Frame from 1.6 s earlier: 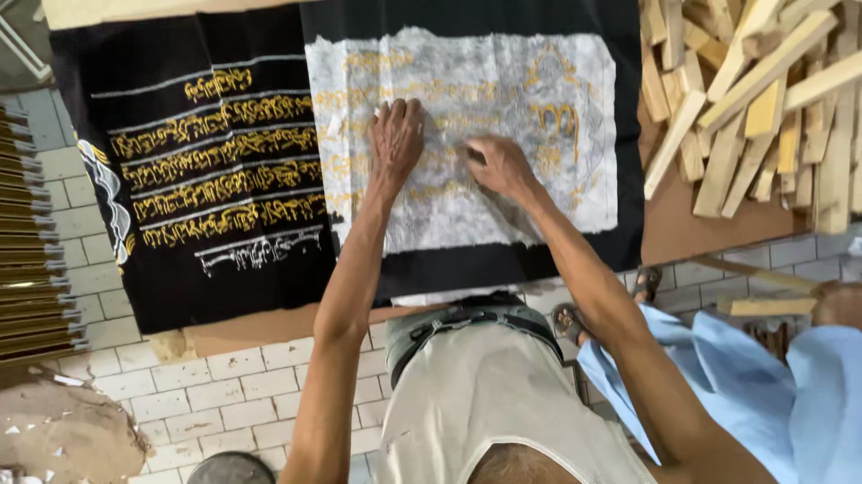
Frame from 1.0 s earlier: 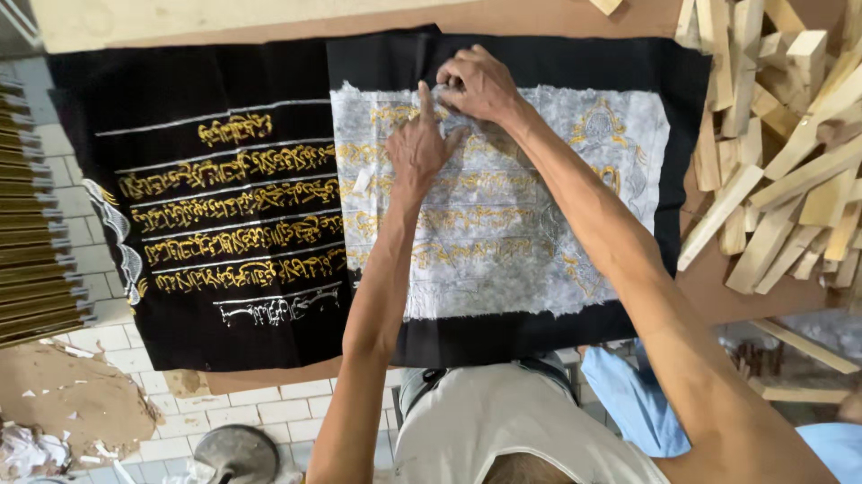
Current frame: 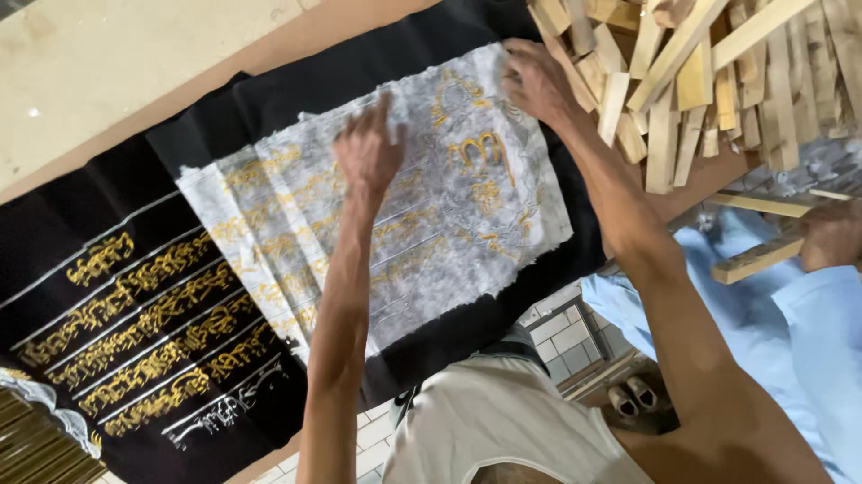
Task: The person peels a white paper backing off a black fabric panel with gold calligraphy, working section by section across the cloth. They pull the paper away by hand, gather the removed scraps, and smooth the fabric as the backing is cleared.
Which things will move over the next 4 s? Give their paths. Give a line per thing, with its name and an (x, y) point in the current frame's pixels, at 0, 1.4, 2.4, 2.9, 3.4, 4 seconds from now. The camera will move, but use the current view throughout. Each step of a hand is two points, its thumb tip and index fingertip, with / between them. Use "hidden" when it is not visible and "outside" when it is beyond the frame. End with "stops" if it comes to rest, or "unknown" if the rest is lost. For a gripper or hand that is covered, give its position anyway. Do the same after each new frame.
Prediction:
white paper backing sheet: (380, 204) (369, 220) (373, 218) (364, 226) (376, 226) (371, 227)
torn white paper strip: hidden (505, 92) (507, 118) (531, 208) (504, 140) (518, 157)
left hand: (401, 122)/(384, 89) (490, 132)/(477, 34) (489, 114)/(493, 50) (495, 108)/(492, 54) (480, 114)/(493, 82) (516, 122)/(483, 65)
right hand: (503, 76)/(505, 66) (503, 98)/(505, 57) (498, 120)/(506, 105) (529, 211)/(532, 214) (504, 131)/(503, 116) (506, 145)/(515, 136)

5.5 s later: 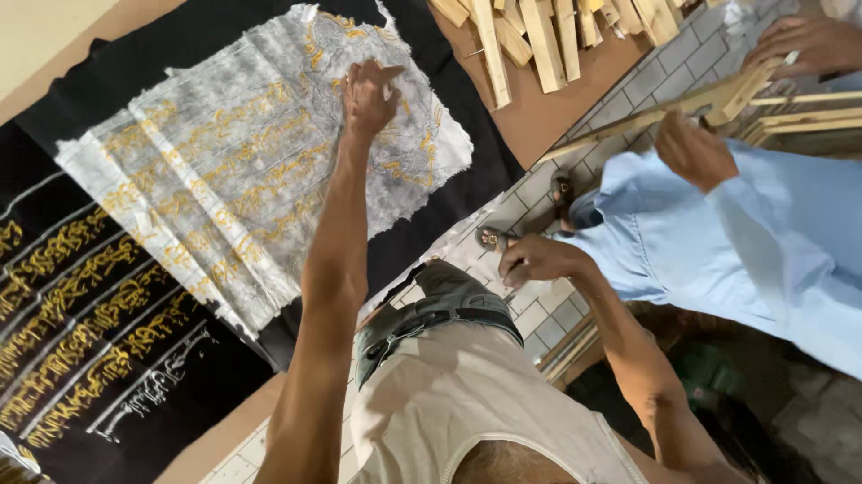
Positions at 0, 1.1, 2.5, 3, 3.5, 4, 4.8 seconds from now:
white paper backing sheet: (263, 164) (278, 147) (284, 155) (287, 167) (282, 174) (285, 168) (280, 165)
left hand: (401, 74)/(400, 47) (369, 224)/(348, 202) (382, 253)/(381, 228) (396, 208)/(398, 188) (387, 193)/(382, 174) (390, 222)/(394, 197) (398, 219)/(394, 197)
right hand: (511, 275)/(506, 272) (417, 187)/(409, 161) (395, 170)/(400, 164) (431, 169)/(423, 161) (427, 184)/(420, 177) (401, 199)/(405, 184) (416, 192)/(410, 195)

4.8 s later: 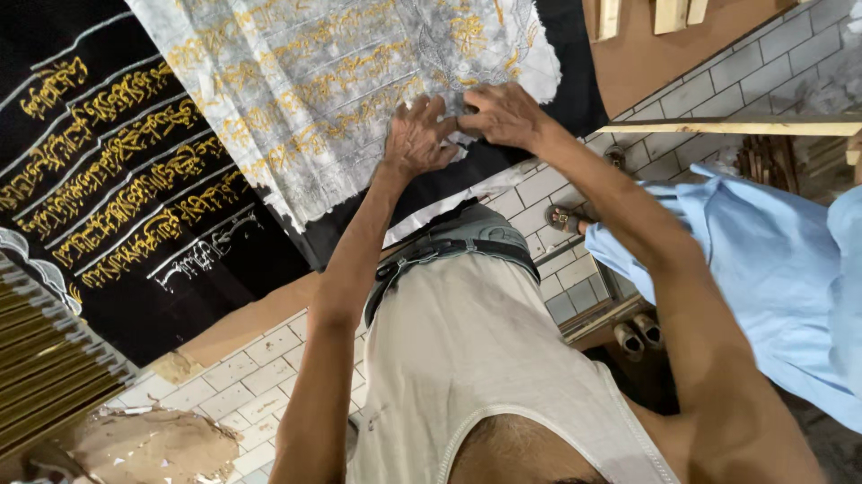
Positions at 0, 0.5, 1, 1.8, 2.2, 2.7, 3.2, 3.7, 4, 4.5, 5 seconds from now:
white paper backing sheet: (343, 65) (360, 70) (349, 64) (352, 60) (346, 55) (347, 62) (347, 61) (342, 42) (349, 42) (348, 38) (365, 35)
crumpled white paper scraps: (465, 134) (518, 97) (520, 99) (488, 104) (480, 108) (480, 107) (432, 144) (460, 129) (515, 119) (430, 102) (408, 143)
left hand: (453, 149)/(454, 124) (456, 148)/(467, 113) (469, 114)/(447, 94) (412, 100)/(405, 84) (418, 91)/(418, 80) (371, 117)/(378, 103) (408, 142)/(404, 131) (415, 133)/(402, 132) (413, 131)/(400, 139) (407, 127)/(399, 134) (300, 139)/(295, 147)
right hand: (478, 123)/(472, 125) (520, 91)/(520, 93) (511, 107)/(520, 119) (482, 98)/(485, 94) (474, 100)/(475, 95) (475, 102)/(476, 95) (423, 155)/(430, 150) (455, 139)/(468, 124) (506, 131)/(509, 127) (416, 96)/(418, 95) (431, 97)/(433, 100)

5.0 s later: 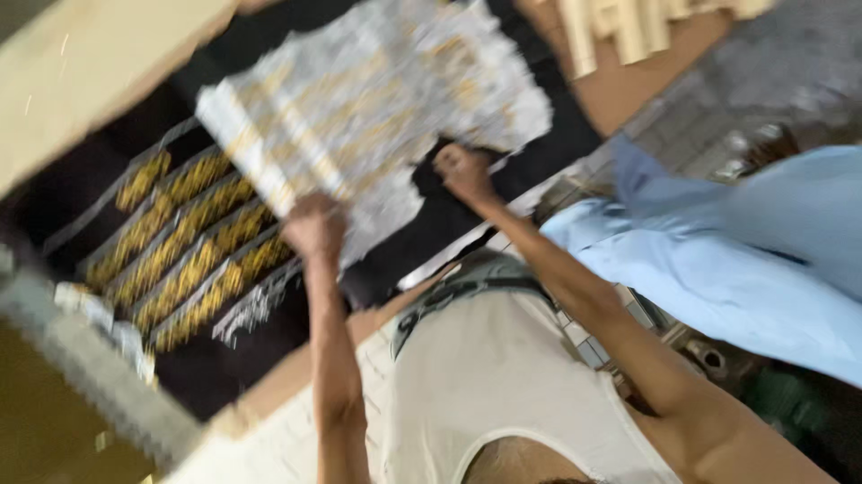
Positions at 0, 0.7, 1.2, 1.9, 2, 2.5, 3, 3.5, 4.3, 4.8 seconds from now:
white paper backing sheet: (377, 114) (368, 111) (381, 151) (389, 150) (389, 148) (387, 146) (366, 138) (348, 140) (349, 141) (354, 136)
crumpled white paper scraps: (422, 195) (403, 245) (440, 194) (436, 194) (436, 195) (435, 202) (438, 197) (535, 127) (530, 115) (531, 130)
left hand: (329, 206)/(325, 212) (408, 180)/(379, 144) (410, 230)/(388, 216) (404, 218)/(399, 219) (402, 216)/(398, 217) (362, 247)/(360, 257) (461, 195)/(455, 180) (497, 147)/(493, 114) (513, 178)/(492, 108) (508, 186)/(490, 129)
right hand: (437, 154)/(439, 157) (402, 246)/(412, 245) (432, 196)/(445, 196) (426, 198)/(436, 201) (426, 198)/(437, 199) (420, 207)/(439, 207) (453, 179)/(433, 184) (528, 143)/(531, 108) (528, 114)/(533, 111) (537, 138)/(535, 115)

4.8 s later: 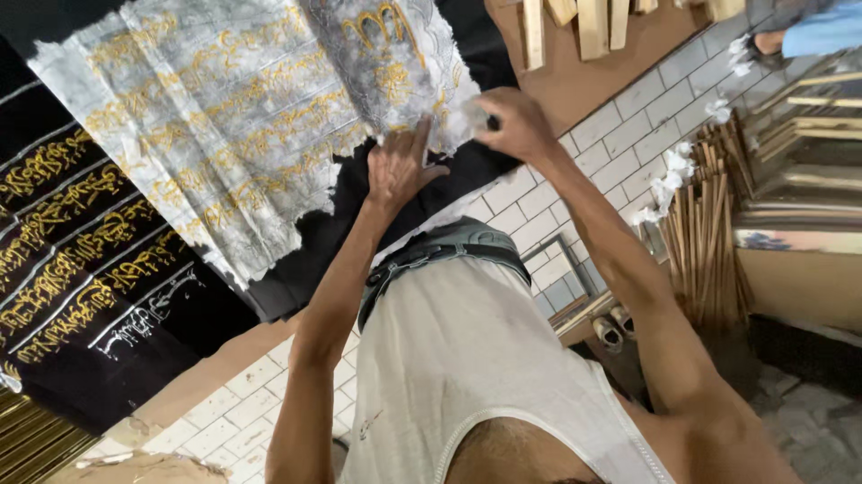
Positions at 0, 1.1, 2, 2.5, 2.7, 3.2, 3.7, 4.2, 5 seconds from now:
white paper backing sheet: (256, 114) (253, 111) (260, 101) (252, 106) (259, 87) (260, 94) (260, 94) (253, 94) (242, 92)
crumpled white paper scraps: (473, 118) (471, 97) (495, 85) (493, 182) (513, 168) (441, 123) (535, 201) (593, 115) (493, 38)
left hand: (445, 177)/(425, 113) (440, 193)/(420, 128) (439, 112)/(451, 77) (460, 86)/(470, 56) (441, 86)/(450, 67) (438, 126)/(421, 90) (388, 174)/(347, 126) (340, 107)/(313, 76) (313, 10)/outside
right hand: (479, 127)/(478, 102) (468, 121)/(475, 76) (475, 84)/(488, 65) (492, 172)/(495, 173) (515, 156)/(510, 156) (457, 108)/(442, 107) (534, 188)/(529, 196) (613, 79)/(607, 65) outside

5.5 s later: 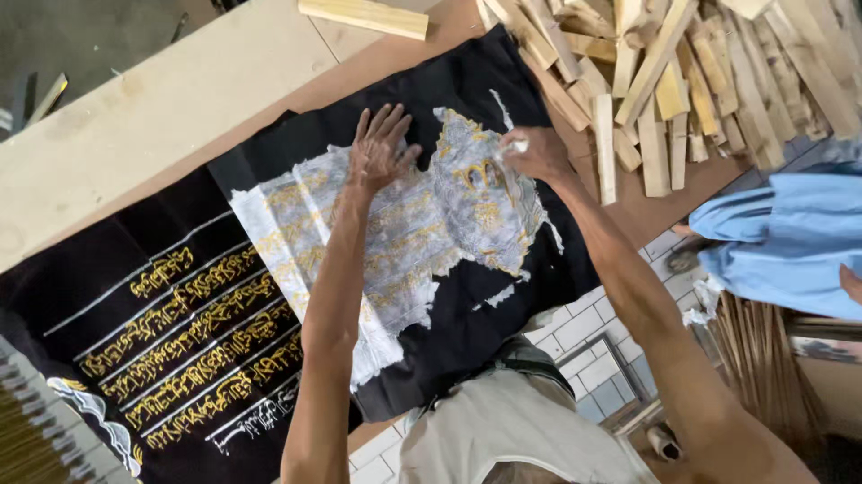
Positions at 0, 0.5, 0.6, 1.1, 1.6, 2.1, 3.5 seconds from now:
crumpled white paper scraps: (516, 145) (429, 146) (435, 147) (430, 154) (426, 152) stops
left hand: (422, 147)/(412, 112) (411, 155)/(377, 147) (408, 149)/(384, 145) (334, 138)/(328, 149) (400, 148)/(390, 146) (263, 178)/(260, 190) (329, 154)/(309, 161)
right hand: (501, 157)/(501, 146) (414, 151)/(406, 130) (419, 155)/(411, 134) (417, 153)/(410, 134) stops

